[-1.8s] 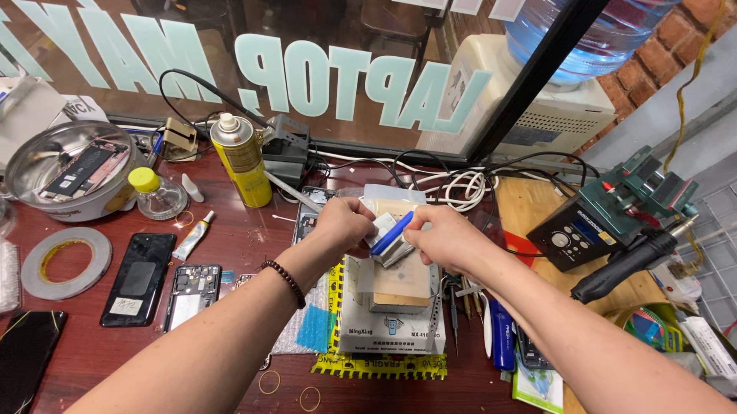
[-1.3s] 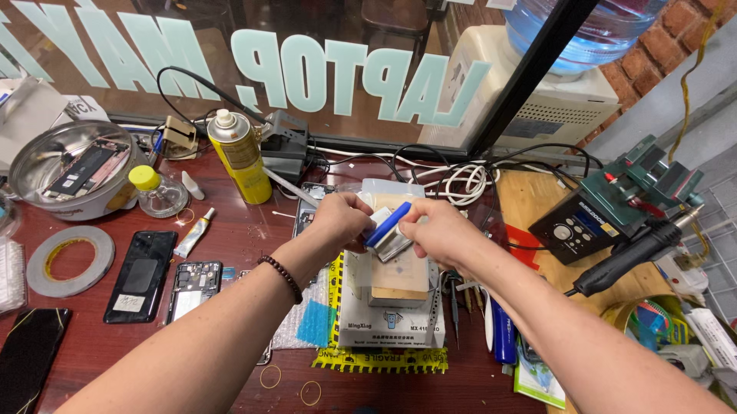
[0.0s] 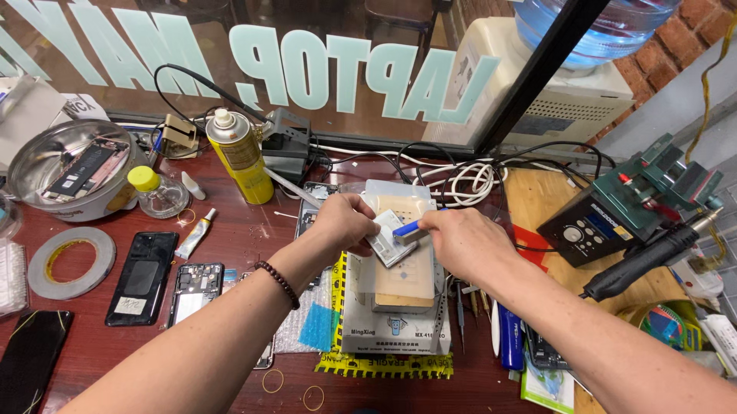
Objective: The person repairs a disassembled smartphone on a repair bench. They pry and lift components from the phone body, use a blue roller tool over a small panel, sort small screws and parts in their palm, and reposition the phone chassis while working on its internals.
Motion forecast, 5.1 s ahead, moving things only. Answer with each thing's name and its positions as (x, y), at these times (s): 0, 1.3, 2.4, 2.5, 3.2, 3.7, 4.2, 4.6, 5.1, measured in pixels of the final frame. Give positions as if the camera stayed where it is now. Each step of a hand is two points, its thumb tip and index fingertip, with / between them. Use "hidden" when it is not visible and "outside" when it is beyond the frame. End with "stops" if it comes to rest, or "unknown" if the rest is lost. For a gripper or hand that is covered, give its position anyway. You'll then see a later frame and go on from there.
silver-white phone battery: (390, 238) (389, 240) (385, 220) (387, 216) (412, 238) (417, 249) (412, 231) (420, 227) (420, 227)
blue roller with white handle: (412, 228) (411, 205) (456, 210) (460, 219) (475, 177) (465, 170) (475, 179) (481, 175) (473, 179)
left hand: (378, 227)/(371, 220) (378, 231)/(374, 221) (366, 219)/(376, 214) (368, 220)/(376, 210) (408, 219)/(402, 222) (410, 229)/(411, 230) (392, 216)/(395, 217) (392, 215)/(407, 217) (399, 215)/(404, 220)
right hand: (432, 230)/(420, 225) (421, 223)/(417, 214) (429, 248)/(442, 248) (430, 254)/(443, 255) (443, 219)/(456, 213) (430, 221)/(443, 209) (447, 214)/(457, 213) (447, 213)/(459, 205) (446, 213)/(452, 210)

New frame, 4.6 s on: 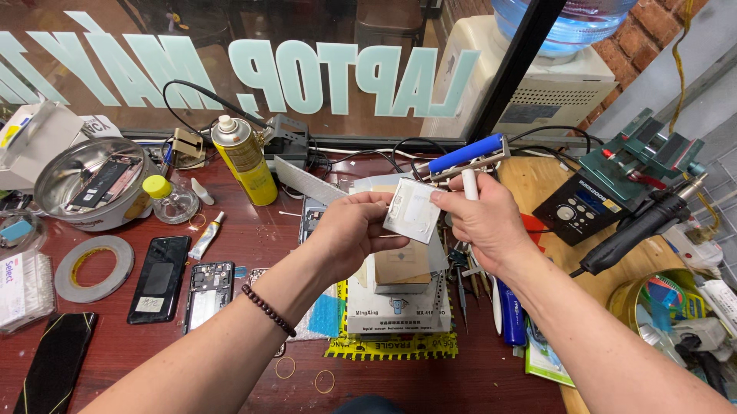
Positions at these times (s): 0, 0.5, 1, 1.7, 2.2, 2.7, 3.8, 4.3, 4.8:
silver-white phone battery: (413, 210) (414, 211) (428, 210) (418, 215) (423, 211) (423, 214) (431, 212) (423, 217) (407, 213)
blue roller with white handle: (466, 156) (460, 162) (455, 175) (466, 171) (468, 171) (467, 175) (462, 182) (451, 177) (442, 174)
left hand: (387, 201)/(401, 202) (393, 200)/(398, 205) (416, 210)/(428, 203) (397, 209)/(406, 208) (400, 221)/(413, 207) (400, 217)/(413, 206) (418, 218)/(428, 206) (416, 220)/(415, 222) (393, 218)/(399, 216)
right hand: (437, 195)/(449, 187) (437, 195)/(444, 193) (440, 196)/(437, 197) (442, 196)/(452, 193) (445, 189)/(448, 186) (445, 190)/(449, 193) (450, 196)/(444, 199) (439, 193)/(430, 190) (428, 207)/(432, 206)

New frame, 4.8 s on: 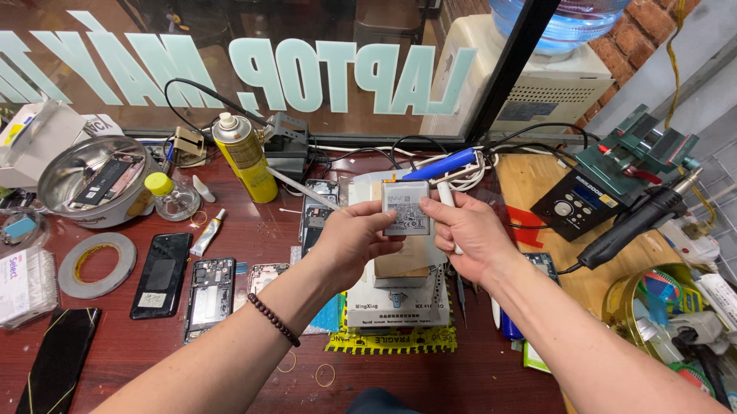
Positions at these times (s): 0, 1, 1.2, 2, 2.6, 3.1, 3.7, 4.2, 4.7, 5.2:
silver-white phone battery: (405, 208) (401, 212) (391, 209) (396, 219) (394, 211) hidden hidden hidden (389, 216) (389, 216)
blue roller with white handle: (440, 169) (452, 174) (460, 182) (406, 210) (402, 206) (403, 199) (390, 201) (393, 201) (400, 201) (394, 218)
left hand: (391, 213)/(397, 212) (397, 216)/(395, 210) (386, 205)/(384, 197) (395, 220)/(386, 220) (396, 235)/(392, 228) (396, 224)/(393, 216) (386, 225)/(388, 220) (388, 227)/(390, 217) (387, 237)/(387, 225) (394, 231)/(378, 169)
right hand: (426, 202)/(430, 202) (443, 185)/(438, 202) (462, 191)/(456, 207) (414, 219)/(423, 228) (407, 220)/(412, 225) (413, 218)/(414, 212) (402, 207)/(397, 209) (402, 203)/(399, 205) (405, 212)/(401, 213) (406, 219)/(403, 223)

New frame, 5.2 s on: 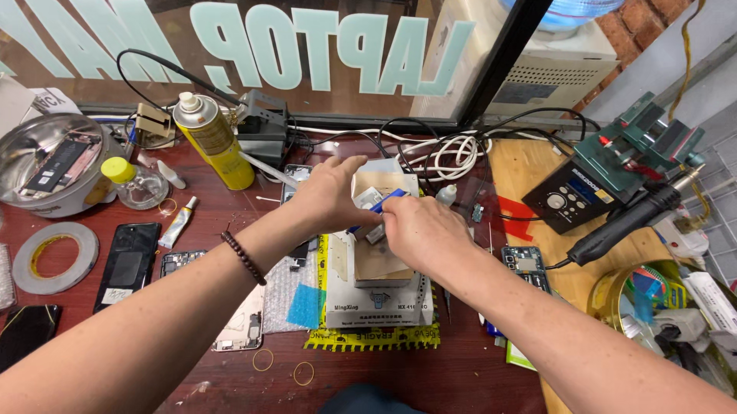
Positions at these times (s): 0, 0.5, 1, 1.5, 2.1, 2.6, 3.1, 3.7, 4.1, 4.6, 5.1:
silver-white phone battery: (373, 214) (373, 214) (373, 214) (373, 214) (373, 214) (373, 214) (373, 214) (382, 220) (372, 221) (366, 211) (359, 184)
blue roller with white handle: (378, 212) (377, 211) (380, 214) (383, 216) (370, 204) (377, 209) (387, 184) (479, 143) (495, 140) (501, 150) (508, 152)
left hand: (378, 225)/(362, 156) (378, 228)/(344, 147) (381, 231)/(345, 149) (387, 232)/(329, 161) (377, 218)/(321, 163) (380, 223)/(323, 164) (375, 192)/(328, 143) (394, 221)/(361, 184) (384, 210)/(363, 193) (376, 196)/(365, 193) (369, 164)/(370, 163)
right hand: (391, 215)/(388, 218) (390, 217)/(383, 211) (394, 217)/(386, 213) (395, 224)/(390, 217) (383, 208)/(378, 206) (391, 211)/(386, 208) (401, 184)/(396, 178) (483, 158)/(499, 145) (510, 147)/(502, 147) (506, 162)/(507, 154) (412, 221)/(414, 217)

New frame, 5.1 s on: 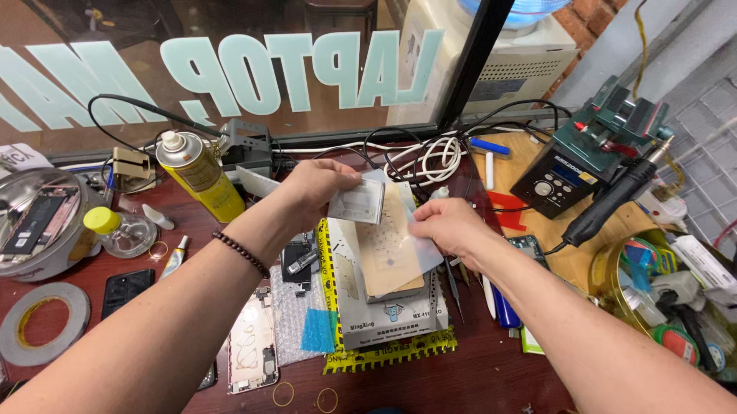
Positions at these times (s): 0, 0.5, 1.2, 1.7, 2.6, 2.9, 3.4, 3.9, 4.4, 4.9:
silver-white phone battery: (357, 200) (381, 198) (435, 207) (433, 213) (319, 197) (363, 193) (439, 196) (434, 221) (444, 234) (435, 259)
open dark phone chassis with flex cables: (529, 255) (529, 255) (529, 255) (527, 278) (382, 222) stops
left hand: (362, 179)/(362, 177) (371, 180)/(380, 177) (430, 202)/(439, 199) (418, 209)/(423, 203) (305, 194)/(311, 190) (350, 189)/(358, 183) (382, 221)/(379, 216) (399, 256)/(382, 240) (395, 252)/(390, 247) (389, 235)/(385, 235)
right hand: (411, 229)/(412, 224) (394, 206)/(394, 214) (539, 244)/(539, 242) (529, 261)/(524, 260) (397, 196)/(397, 197) (389, 170)/(385, 171) (449, 181)/(445, 180) (440, 204)/(436, 204) (450, 217)/(443, 217) (433, 238)/(427, 240)

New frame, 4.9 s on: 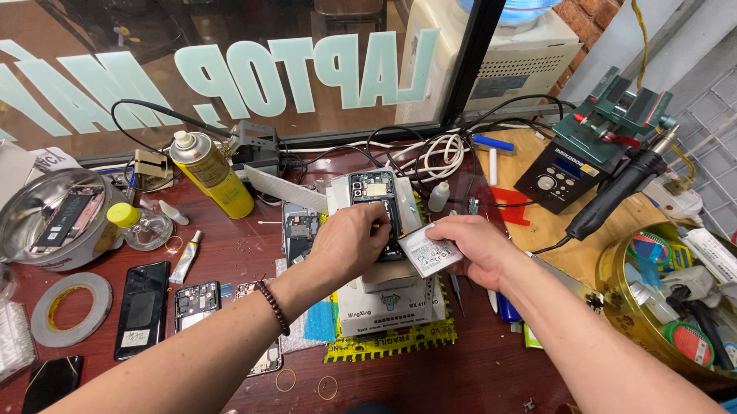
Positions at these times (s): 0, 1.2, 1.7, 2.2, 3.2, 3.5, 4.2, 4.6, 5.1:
silver-white phone battery: (431, 250) (407, 240) (390, 224) (389, 221) (386, 221) (383, 223) stops
left hand: (386, 226)/(383, 226) (386, 211)/(381, 218) (382, 228)/(379, 226) (369, 237)/(368, 227) (359, 256)/(365, 251) (360, 254)/(361, 247) (362, 255)/(357, 248) (350, 243)/(358, 234) (357, 241)/(356, 212)
right hand: (431, 230)/(426, 233) (413, 223)/(409, 222) (406, 210)/(407, 212) (404, 207)/(405, 210) (401, 208)/(403, 210) (400, 212)/(401, 211) (395, 217)/(398, 211) (395, 228)/(399, 210) (394, 246)/(397, 207)

